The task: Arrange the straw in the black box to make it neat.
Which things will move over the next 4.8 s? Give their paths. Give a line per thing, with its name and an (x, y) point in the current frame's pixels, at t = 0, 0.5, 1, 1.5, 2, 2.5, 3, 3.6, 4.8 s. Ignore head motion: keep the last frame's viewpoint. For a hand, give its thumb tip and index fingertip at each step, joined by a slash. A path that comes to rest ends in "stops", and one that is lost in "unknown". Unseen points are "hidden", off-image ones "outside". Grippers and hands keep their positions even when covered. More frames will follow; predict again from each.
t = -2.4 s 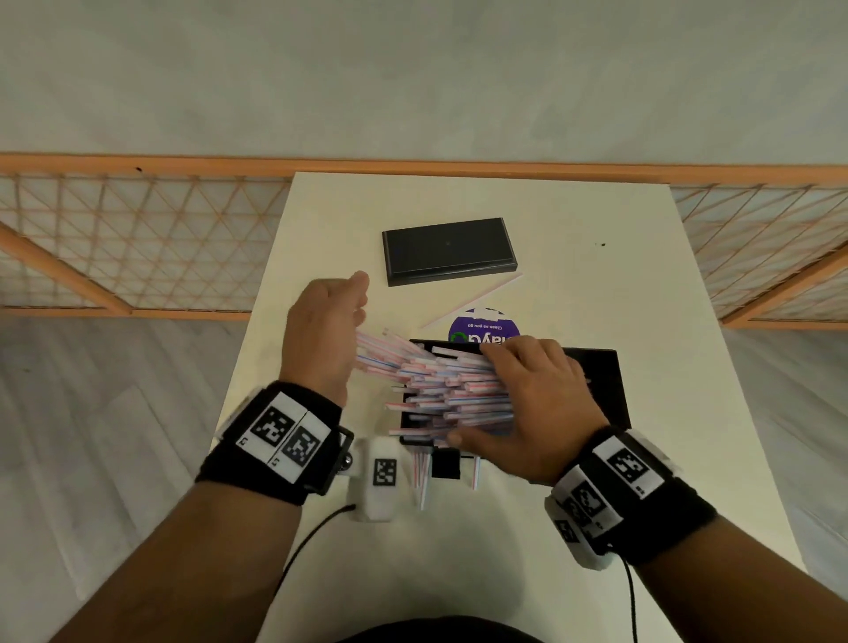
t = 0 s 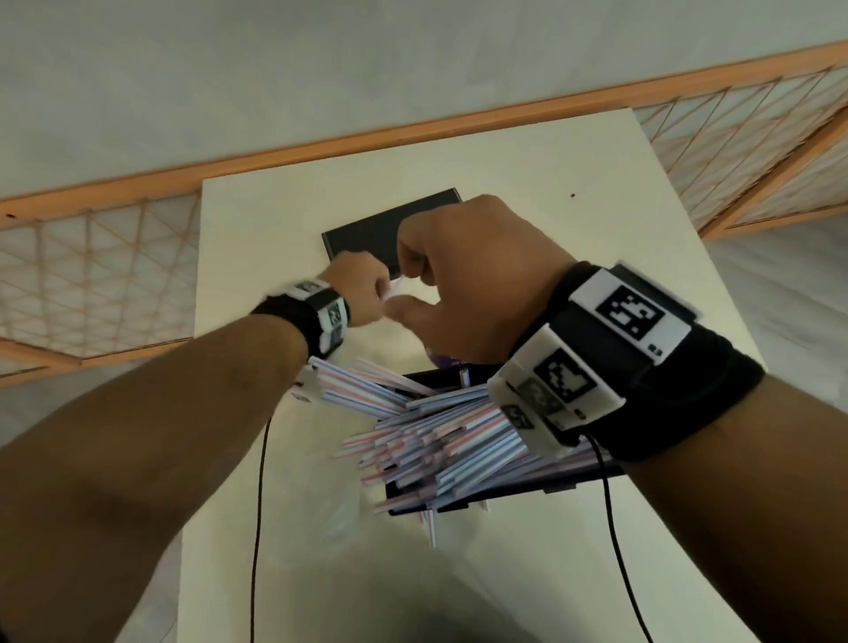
large pile of striped straws: (457, 440) (457, 440) (457, 440) (472, 443) (475, 450) (480, 443) (446, 451) (468, 451) (470, 433)
single pink striped straw: (395, 286) (355, 33) (482, 378) hidden hidden hidden hidden hidden hidden
left hand: (386, 296)/(376, 299) (435, 84)/(463, 210) (318, 249)/(307, 276) (358, 355)/(363, 353) (390, 356)/(380, 414) (339, 366)/(350, 369) (345, 348)/(353, 368) (317, 367)/(341, 370) (316, 385)/(338, 366)
right hand: (392, 294)/(408, 276) (346, 84)/(331, 99) (480, 394)/(509, 426) (453, 538)/(461, 395) (435, 529)/(439, 408) (400, 527)/(408, 374) (408, 416)/(364, 364) (510, 394)/(457, 370) (444, 480)/(483, 436)

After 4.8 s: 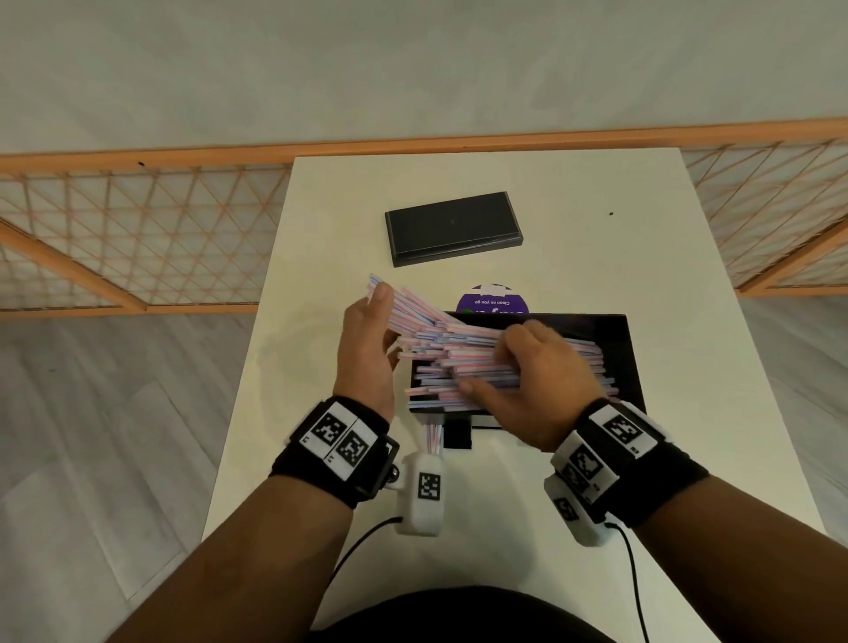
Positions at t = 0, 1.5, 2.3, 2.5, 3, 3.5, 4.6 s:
large pile of striped straws: (488, 361) (480, 376) stops
small bunch of striped straws: (433, 439) (431, 466) (433, 477) (431, 479) (433, 483) (435, 483) (441, 497)
left hand: (379, 287)/(390, 295) (442, 452)/(440, 448) (441, 451)/(437, 453) (438, 460)/(433, 463) (435, 433)/(431, 440) (443, 445)/(444, 444) (458, 478)/(456, 483)
right hand: (460, 389)/(498, 366) (458, 423)/(511, 398) (458, 427)/(523, 410) stops

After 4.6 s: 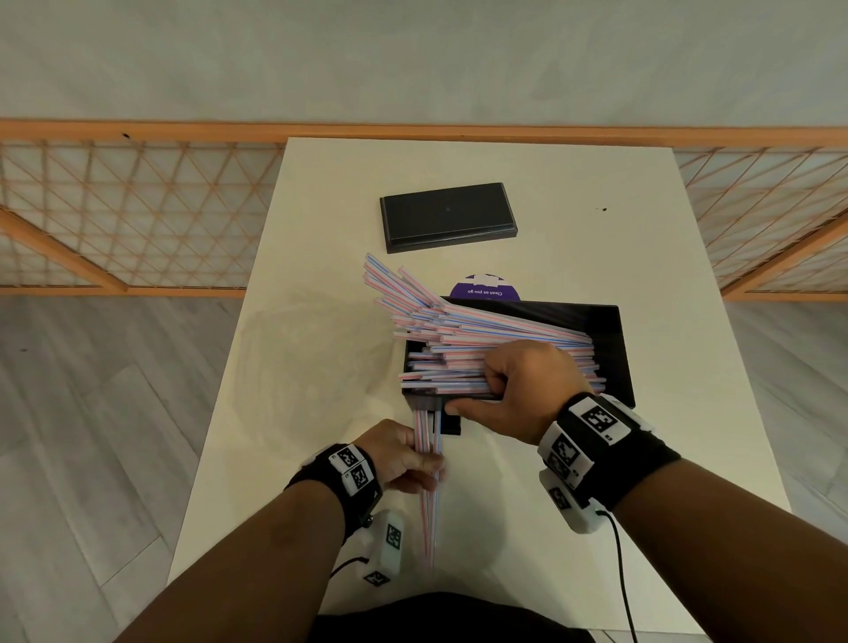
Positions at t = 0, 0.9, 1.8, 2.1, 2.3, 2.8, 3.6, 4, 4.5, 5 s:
small bunch of striped straws: (429, 480) (437, 496) (448, 495) (446, 495) (455, 488) (468, 506) (464, 473) (456, 444) (487, 335) (477, 328)
left hand: (446, 463)/(444, 468) (448, 470)/(446, 475) (457, 462)/(453, 466) (453, 470)/(452, 474) (460, 459)/(463, 466) (462, 463)/(465, 471) (446, 435)/(449, 455) (449, 435)/(445, 439) (489, 273)/(466, 307) (441, 242)/(427, 272)
right hand: (452, 408)/(512, 396) (451, 408)/(511, 396) (440, 394)/(487, 370) (428, 469)/(462, 461) (441, 500)/(474, 473) (460, 515)/(457, 497) (469, 486)/(465, 496) (446, 466)/(456, 473) (462, 331)/(473, 340) (462, 345)/(501, 359)

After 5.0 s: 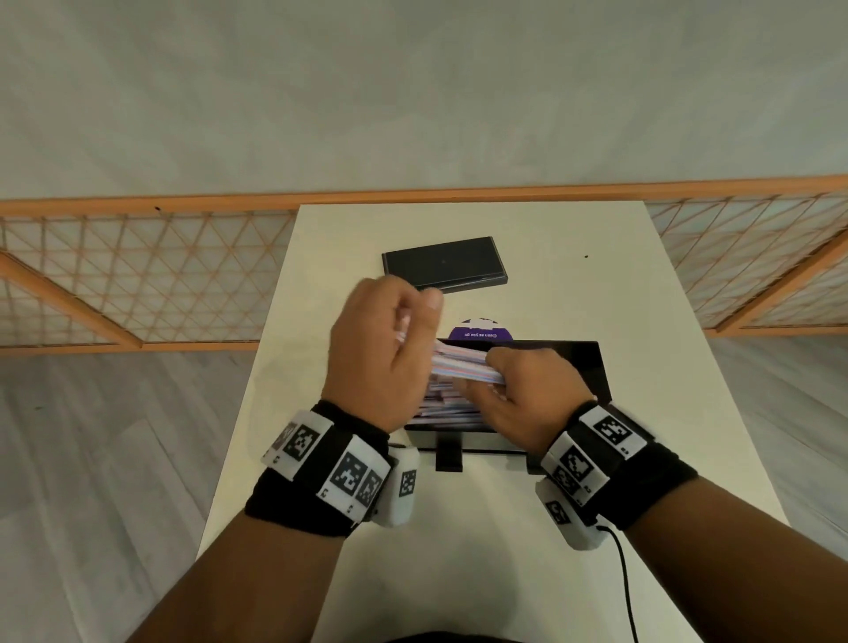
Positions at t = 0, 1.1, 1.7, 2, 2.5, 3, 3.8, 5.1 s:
large pile of striped straws: (464, 396) (477, 378) stops
left hand: (430, 291)/(421, 316) (420, 320)/(424, 335) (438, 320)/(418, 308) (456, 325)/(441, 330) (456, 338)/(438, 324) (410, 297)/(419, 318) (381, 312)/(410, 312) (404, 326)/(411, 337)
right hand: (456, 380)/(492, 391) (435, 424)/(472, 377) (455, 413)/(493, 362) (454, 405)/(482, 358) (462, 397)/(496, 357) (439, 404)/(463, 349) (470, 405)/(493, 371) (445, 395)/(486, 356)

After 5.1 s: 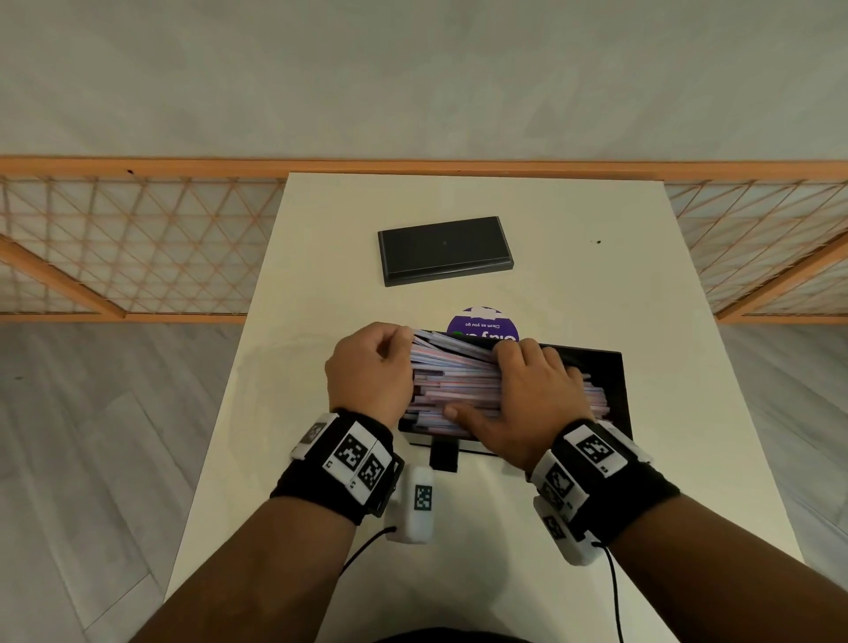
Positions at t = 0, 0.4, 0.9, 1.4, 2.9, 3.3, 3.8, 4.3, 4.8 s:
black open box: (515, 395) (515, 395) (515, 395) (515, 395) (520, 398) (523, 407) (506, 423) (500, 437) (500, 437)
large pile of striped straws: (488, 387) (492, 390) (495, 393) (486, 403) (498, 403) (499, 410) (502, 434) (490, 447) (495, 447)
single blue and pink striped straw: hidden hidden (461, 345) (466, 291) hidden hidden hidden hidden hidden
left hand: (401, 324)/(409, 335) (424, 328)/(408, 331) (416, 316)/(413, 327) (426, 223)/(421, 242) (441, 329)/(413, 313) (500, 390)/(476, 345) (489, 489)/(474, 399) (487, 499)/(473, 417) (485, 497)/(469, 424)
right hand: (445, 404)/(491, 357) (452, 401)/(489, 355) (454, 401)/(490, 360) (474, 314)/(471, 325) (468, 471)/(495, 379) (485, 469)/(499, 390) (481, 492)/(497, 389) (485, 506)/(488, 417) (479, 509)/(509, 413)

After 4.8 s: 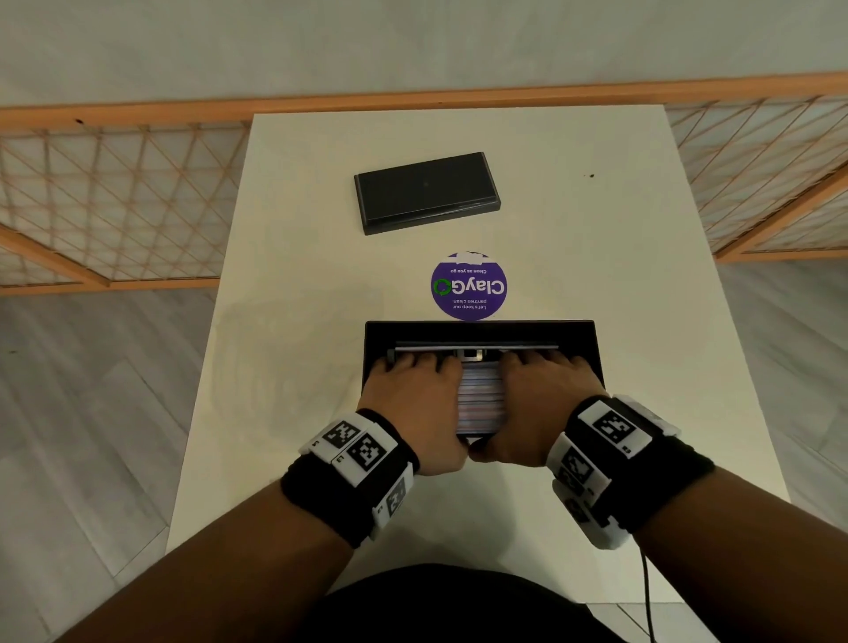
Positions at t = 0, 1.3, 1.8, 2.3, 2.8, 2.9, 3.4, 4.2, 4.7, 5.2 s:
large pile of striped straws: (478, 391) (476, 390) (478, 386) (472, 386) (473, 383) (472, 372) (474, 388) (473, 388) (472, 387) (470, 375)
left hand: (470, 440)/(453, 370) (461, 433)/(451, 369) (475, 445)/(469, 368) (465, 440)/(452, 376) (468, 436)/(456, 371) (476, 443)/(463, 371) (448, 433)/(437, 375) (457, 440)/(444, 380) (461, 447)/(452, 380) (473, 451)/(471, 380)
right hand: (462, 451)/(494, 357) (468, 446)/(482, 368) (467, 449)/(480, 372) (471, 443)/(483, 380) (472, 442)/(473, 376) (468, 447)/(462, 389) (487, 436)/(498, 367) (492, 447)/(486, 393) (492, 447)/(476, 373) (477, 451)/(463, 389)

